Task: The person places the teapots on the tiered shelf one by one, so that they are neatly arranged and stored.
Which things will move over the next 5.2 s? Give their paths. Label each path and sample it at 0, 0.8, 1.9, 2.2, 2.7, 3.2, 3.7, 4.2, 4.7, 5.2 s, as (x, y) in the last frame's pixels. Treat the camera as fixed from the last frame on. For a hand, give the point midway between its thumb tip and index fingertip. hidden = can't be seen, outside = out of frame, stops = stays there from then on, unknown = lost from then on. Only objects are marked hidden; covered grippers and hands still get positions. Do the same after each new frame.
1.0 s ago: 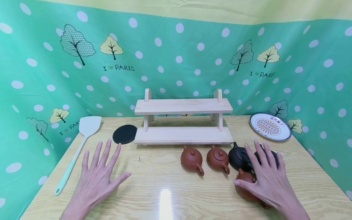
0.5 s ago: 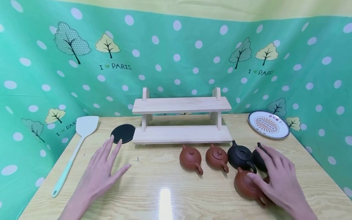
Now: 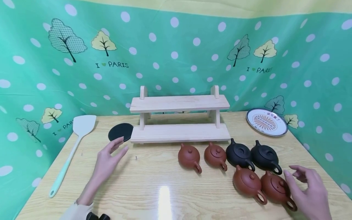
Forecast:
reddish-brown clay teapot: (276, 188) (276, 188) (281, 182) (278, 174) (263, 157) (249, 144) (236, 135) (226, 128) (216, 124) (208, 118)
left hand: (122, 143) (129, 141) stops
right hand: (289, 171) (290, 200) (299, 197) (296, 189) (279, 172) (264, 158) (250, 146) (239, 138) (229, 133) (219, 126)

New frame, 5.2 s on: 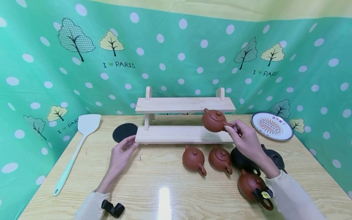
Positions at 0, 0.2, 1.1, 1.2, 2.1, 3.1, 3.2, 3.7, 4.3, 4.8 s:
reddish-brown clay teapot: (214, 120) (210, 118) (194, 112) (192, 110) (179, 105) (171, 102) (171, 102) (169, 101) stops
right hand: (226, 129) (221, 126) (204, 119) (202, 117) (188, 110) (178, 107) (177, 106) (175, 104) stops

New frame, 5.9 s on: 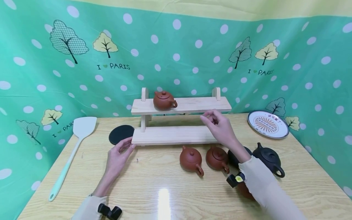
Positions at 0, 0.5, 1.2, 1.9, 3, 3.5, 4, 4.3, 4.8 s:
reddish-brown clay teapot: (245, 189) (245, 189) (245, 189) (245, 189) (245, 189) (245, 189) (252, 181) stops
right hand: (201, 118) (217, 127) (235, 142) (251, 160) (262, 185) (262, 196) (262, 201) (263, 201) (263, 198)

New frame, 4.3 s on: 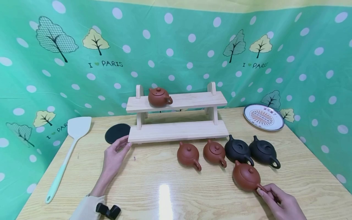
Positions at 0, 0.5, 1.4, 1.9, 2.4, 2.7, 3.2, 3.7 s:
reddish-brown clay teapot: (246, 177) (246, 176) (241, 162) (236, 155) (228, 147) (223, 142) (216, 134) (209, 128)
right hand: (260, 193) (260, 191) (254, 176) (251, 171) (242, 161) (236, 155) (229, 146) (221, 138)

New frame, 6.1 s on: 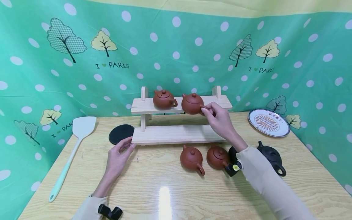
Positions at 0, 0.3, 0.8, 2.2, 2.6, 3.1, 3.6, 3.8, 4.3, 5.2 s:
reddish-brown clay teapot: (193, 104) (190, 102) (188, 100) stops
right hand: (201, 111) (198, 108) (195, 105) (193, 105) (197, 108) (203, 118) (204, 135) (204, 142) (205, 155) (201, 168)

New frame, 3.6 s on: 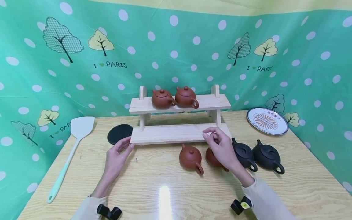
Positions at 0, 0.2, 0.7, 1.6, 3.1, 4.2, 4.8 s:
reddish-brown clay teapot: (190, 158) (190, 158) (190, 158) (190, 158) (190, 158) (190, 154) (198, 143)
right hand: (202, 134) (203, 141) (204, 154) (200, 167) (198, 172) (200, 167) (208, 156)

